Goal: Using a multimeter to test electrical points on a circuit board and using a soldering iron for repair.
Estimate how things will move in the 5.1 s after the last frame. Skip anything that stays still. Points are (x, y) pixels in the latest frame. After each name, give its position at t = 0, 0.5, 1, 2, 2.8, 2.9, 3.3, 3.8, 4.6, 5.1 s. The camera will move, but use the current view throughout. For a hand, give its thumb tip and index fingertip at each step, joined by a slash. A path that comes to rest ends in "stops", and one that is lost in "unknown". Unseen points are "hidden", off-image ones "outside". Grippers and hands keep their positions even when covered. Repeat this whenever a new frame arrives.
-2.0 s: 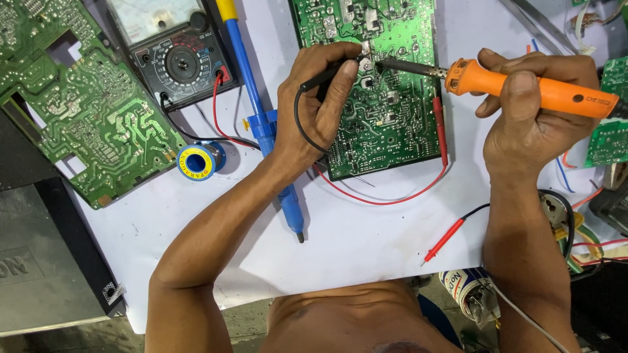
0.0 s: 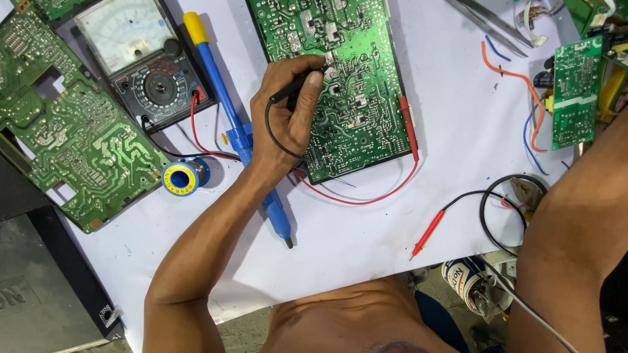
red multimeter probe: (408, 125) (408, 125) (408, 125) (398, 76) (391, 88) (390, 87) (384, 88) (386, 81) (391, 82) (390, 85)
left hand: (317, 81)/(323, 63) (314, 83)/(321, 65) (314, 82)/(320, 64) (328, 83)/(331, 67) (326, 83)/(333, 72) (326, 82)/(332, 71) (325, 84)/(330, 73) (324, 83)/(331, 70) (328, 84)/(333, 71) (329, 84)/(333, 68)

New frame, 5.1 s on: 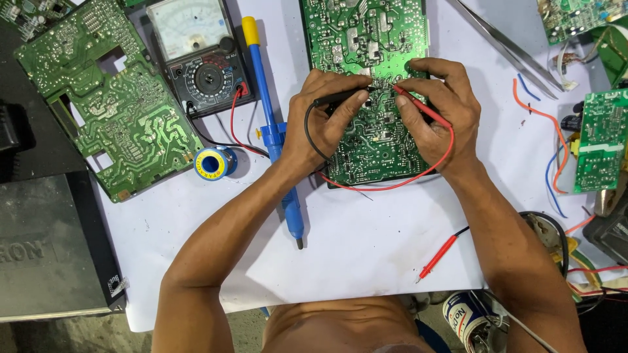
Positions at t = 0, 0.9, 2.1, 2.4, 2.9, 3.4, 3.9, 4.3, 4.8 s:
black multimeter probe: (339, 96) (339, 94) (348, 101) (348, 101) (347, 102) (348, 102) stops
red multimeter probe: (421, 106) (422, 108) (430, 111) (429, 111) (431, 111) stops
left hand: (366, 96)/(370, 82) (364, 93)/(368, 80) (375, 99)/(381, 82) (375, 99)/(381, 82) (375, 100)/(381, 85) (374, 99)/(380, 84) (378, 104)/(383, 86) stops
right hand: (401, 93)/(401, 82) (400, 95)/(402, 83) (407, 96)/(408, 88) (407, 97)/(407, 89) (408, 96)/(409, 90) (410, 96)/(411, 88) stops

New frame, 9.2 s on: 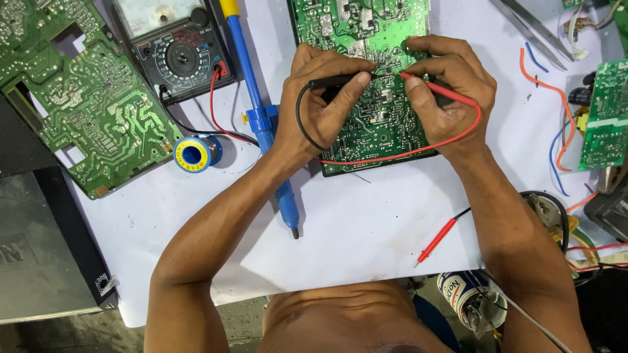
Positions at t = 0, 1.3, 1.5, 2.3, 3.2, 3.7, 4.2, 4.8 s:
black multimeter probe: (335, 80) (332, 80) (331, 81) (325, 83) (326, 84) (326, 84) (323, 82) (319, 83)
red multimeter probe: (440, 89) (435, 92) (435, 93) (429, 102) (431, 100) (430, 101) (425, 102) (421, 104)
left hand: (366, 77)/(374, 68) (363, 78)/(369, 70) (362, 78)/(370, 71) (356, 81)/(365, 84) (357, 86)/(368, 87) (358, 86)/(368, 86) (356, 81)/(365, 82) (350, 77)/(357, 81)
right hand: (412, 75)/(408, 71) (405, 77)/(402, 72) (404, 79)/(401, 74) (395, 95)/(390, 91) (397, 96)/(392, 92) (397, 95)/(392, 91) (395, 90)/(391, 85) (391, 95)/(390, 84)

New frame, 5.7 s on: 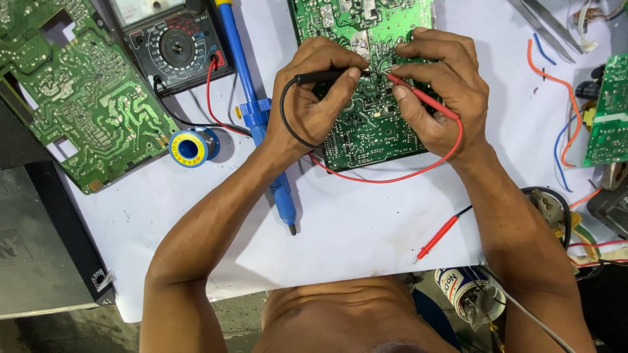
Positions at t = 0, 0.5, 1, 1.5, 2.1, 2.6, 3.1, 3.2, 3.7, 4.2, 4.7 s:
left hand: (356, 70)/(367, 67) (354, 67)/(365, 61) (352, 66)/(363, 65) (350, 71)/(360, 71) (350, 66)/(360, 65) (350, 65)/(361, 67) (348, 79)/(360, 85) (351, 80)/(361, 84) (348, 75)/(359, 79) (342, 75)/(353, 79) (341, 76)/(352, 79)
right hand: (396, 83)/(395, 69) (390, 82)/(390, 64) (390, 83)/(389, 65) (390, 90)/(388, 77) (387, 89)/(385, 74) (386, 89)/(385, 74) (391, 94)/(387, 82) (390, 94)/(385, 82) (391, 90)/(389, 77) stops

